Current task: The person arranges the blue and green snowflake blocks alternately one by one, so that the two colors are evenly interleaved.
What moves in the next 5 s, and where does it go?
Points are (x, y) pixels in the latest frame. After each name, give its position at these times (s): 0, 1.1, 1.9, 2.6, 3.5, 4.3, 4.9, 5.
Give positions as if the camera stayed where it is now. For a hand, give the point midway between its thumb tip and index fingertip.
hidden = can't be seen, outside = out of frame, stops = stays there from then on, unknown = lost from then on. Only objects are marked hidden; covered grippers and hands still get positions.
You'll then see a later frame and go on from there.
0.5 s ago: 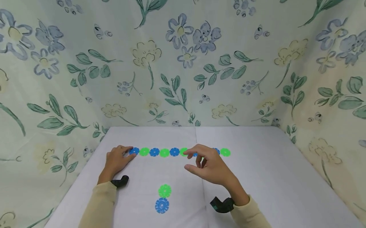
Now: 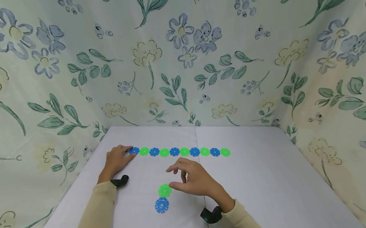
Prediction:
blue snowflake block: (162, 205) (162, 205) (162, 206) (162, 206) (162, 207) (164, 200) (173, 182) (175, 179)
right hand: (170, 179) (163, 203) (163, 207) (162, 208) (162, 210) (164, 202) (173, 184) (176, 181)

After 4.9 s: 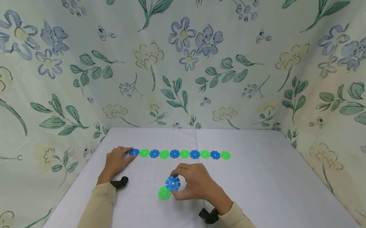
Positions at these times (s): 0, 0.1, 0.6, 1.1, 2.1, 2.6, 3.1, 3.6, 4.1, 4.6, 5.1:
blue snowflake block: (173, 184) (175, 181) (195, 159) (212, 146) (239, 142) (238, 148) (239, 150) (238, 152) stops
right hand: (173, 186) (176, 183) (197, 161) (215, 146) (243, 142) (244, 149) (243, 151) (242, 154) stops

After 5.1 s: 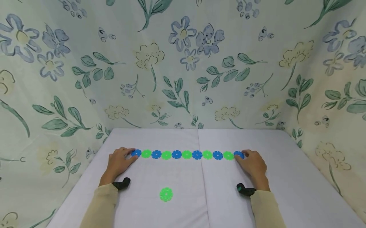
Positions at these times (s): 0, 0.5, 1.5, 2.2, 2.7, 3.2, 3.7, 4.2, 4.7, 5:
right hand: (244, 155) (246, 151) (236, 135) (214, 139) (191, 154) (176, 169) (171, 183) (168, 192) (167, 195) (167, 196)

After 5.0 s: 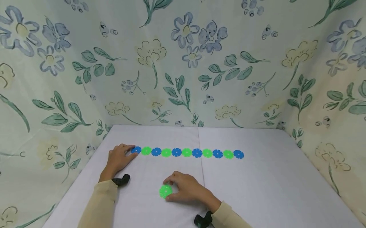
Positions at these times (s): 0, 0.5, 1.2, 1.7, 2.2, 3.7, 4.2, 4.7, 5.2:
green snowflake block: (166, 191) (166, 192) (166, 192) (166, 192) (167, 193) (192, 156) (212, 142) (226, 138) (238, 134)
right hand: (167, 193) (167, 194) (167, 193) (167, 193) (168, 195) (194, 158) (216, 144) (230, 139) (243, 135)

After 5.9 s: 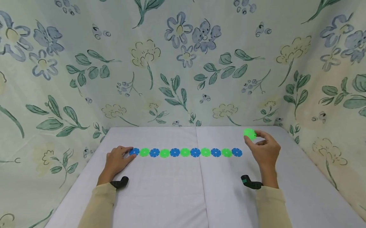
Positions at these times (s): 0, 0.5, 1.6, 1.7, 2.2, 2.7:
green snowflake block: (250, 134) (251, 143) (248, 151) stops
right hand: (254, 135) (256, 142) (253, 152) (253, 153) (253, 154) (255, 151)

